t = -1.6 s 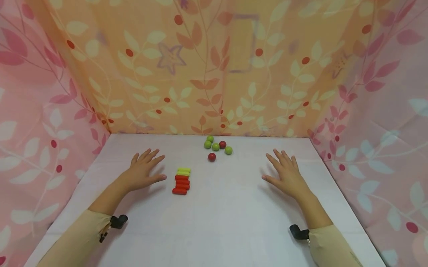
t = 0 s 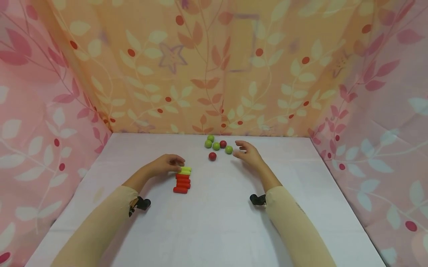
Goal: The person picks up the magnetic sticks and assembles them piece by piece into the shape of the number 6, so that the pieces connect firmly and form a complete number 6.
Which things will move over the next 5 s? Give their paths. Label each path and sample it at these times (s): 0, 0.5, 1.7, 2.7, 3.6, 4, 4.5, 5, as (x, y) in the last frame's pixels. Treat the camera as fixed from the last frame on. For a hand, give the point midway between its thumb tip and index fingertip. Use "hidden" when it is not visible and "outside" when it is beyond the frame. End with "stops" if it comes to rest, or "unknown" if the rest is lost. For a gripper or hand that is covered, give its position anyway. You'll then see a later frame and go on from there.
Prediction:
yellow-green magnetic stick: (185, 169) (185, 168) (185, 167) (198, 167) (221, 178) (226, 180) stops
green magnetic ball: (229, 150) (229, 150) (229, 149) (239, 171) (237, 179) stops
left hand: (181, 167) (182, 168) (182, 167) (196, 167) (218, 179) (223, 181) stops
right hand: (234, 148) (231, 148) (229, 150) (238, 172) (236, 180) stops

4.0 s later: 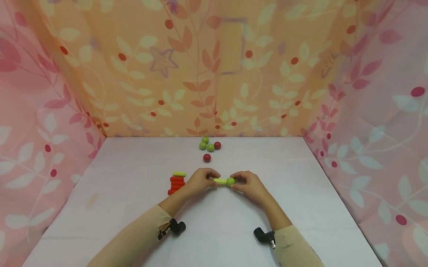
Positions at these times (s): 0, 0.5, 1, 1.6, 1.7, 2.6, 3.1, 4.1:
left hand: (217, 182) (218, 184) (218, 184) (222, 185) (223, 185) (205, 157) (207, 158) (204, 165)

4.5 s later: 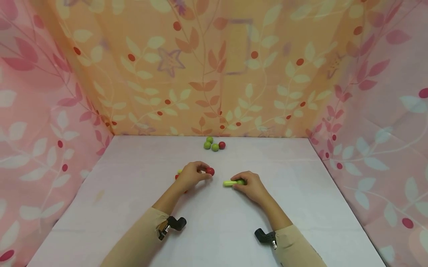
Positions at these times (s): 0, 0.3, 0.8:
red magnetic ball: (210, 171) (211, 176) (213, 181)
left hand: (210, 173) (211, 177) (213, 183)

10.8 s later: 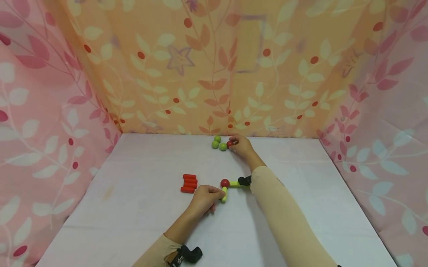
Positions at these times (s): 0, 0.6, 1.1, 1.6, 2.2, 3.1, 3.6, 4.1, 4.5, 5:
yellow-green magnetic stick: (235, 184) (236, 184) (236, 184) (237, 184) (235, 174) (237, 171) stops
green magnetic ball: hidden (247, 185) (248, 184) (248, 185) (248, 179) (248, 170) stops
red magnetic ball: (225, 183) (224, 183) (225, 183) (226, 183) (227, 174) stops
yellow-green magnetic stick: (224, 194) (224, 194) (224, 194) (225, 193) (227, 184) (227, 180) stops
red magnetic ball: (230, 145) (231, 140) (231, 153) (235, 172) (234, 182) (230, 190) stops
left hand: (223, 195) (223, 196) (224, 196) (225, 195) (226, 186) stops
right hand: (229, 144) (229, 139) (230, 153) (234, 171) (233, 183) (228, 191) (228, 191) (228, 186) (228, 181) (227, 180)

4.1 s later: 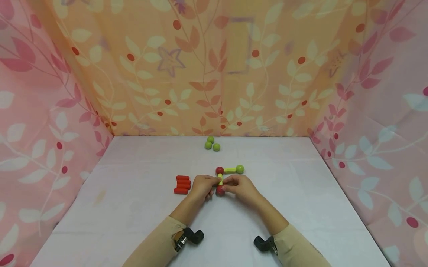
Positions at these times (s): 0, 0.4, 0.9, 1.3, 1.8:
left hand: (219, 182) (218, 182) (219, 183) (214, 181) (182, 172)

